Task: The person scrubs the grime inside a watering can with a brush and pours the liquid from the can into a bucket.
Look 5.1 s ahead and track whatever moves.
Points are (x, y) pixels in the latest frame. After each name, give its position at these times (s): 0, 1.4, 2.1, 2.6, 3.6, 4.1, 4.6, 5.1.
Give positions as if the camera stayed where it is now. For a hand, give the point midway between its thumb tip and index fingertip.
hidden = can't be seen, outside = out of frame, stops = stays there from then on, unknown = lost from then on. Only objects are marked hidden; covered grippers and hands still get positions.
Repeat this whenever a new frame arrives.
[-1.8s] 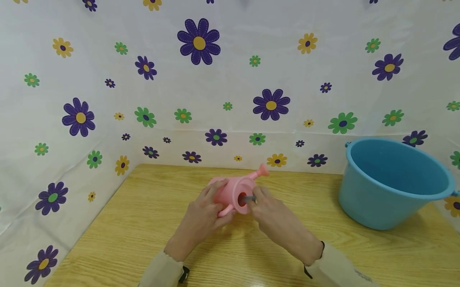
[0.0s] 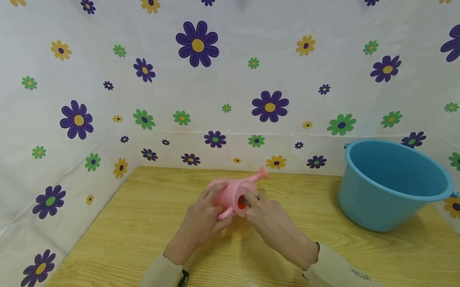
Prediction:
right hand: (245, 205) (241, 203) (241, 208) (246, 206) (238, 205) (234, 206) (238, 207) (242, 207)

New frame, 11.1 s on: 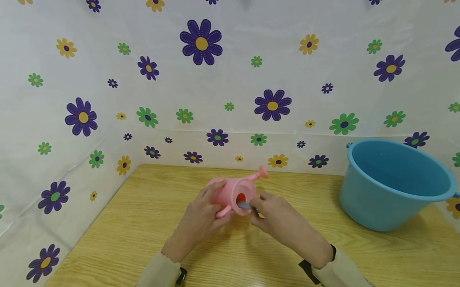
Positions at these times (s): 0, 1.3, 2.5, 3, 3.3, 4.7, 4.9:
right hand: (245, 210) (242, 200) (246, 197) (250, 197) (252, 198) (238, 199) (237, 198)

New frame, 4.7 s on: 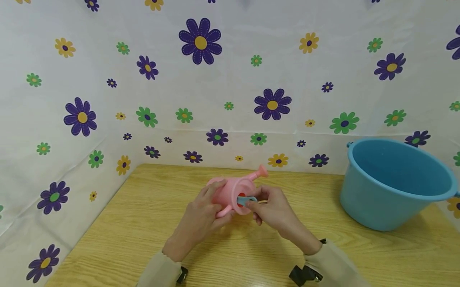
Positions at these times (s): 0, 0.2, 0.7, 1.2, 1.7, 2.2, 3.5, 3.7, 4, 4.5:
right hand: (238, 198) (237, 198) (235, 197) (242, 196) (250, 195) (249, 195) (238, 191) (239, 191) (242, 192) (248, 193)

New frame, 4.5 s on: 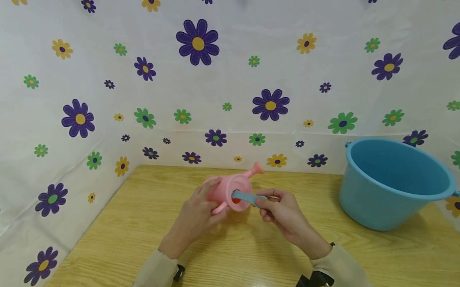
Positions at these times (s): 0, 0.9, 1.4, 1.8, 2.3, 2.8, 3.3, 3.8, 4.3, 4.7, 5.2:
small light-blue brush: (247, 197) (245, 198) (245, 200) (243, 200) (242, 201) (241, 202) (238, 202) (238, 202) (242, 201) stops
right hand: (247, 194) (243, 195) (240, 195) (235, 195) (235, 196) (236, 198) (232, 198) (232, 198) (239, 198) stops

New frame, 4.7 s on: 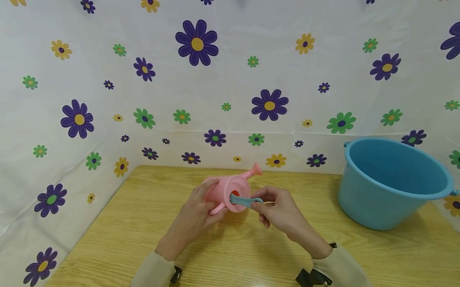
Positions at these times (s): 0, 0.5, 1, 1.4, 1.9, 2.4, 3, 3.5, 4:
right hand: (242, 199) (241, 199) (237, 199) (233, 198) (232, 198) (232, 199) (239, 199) stops

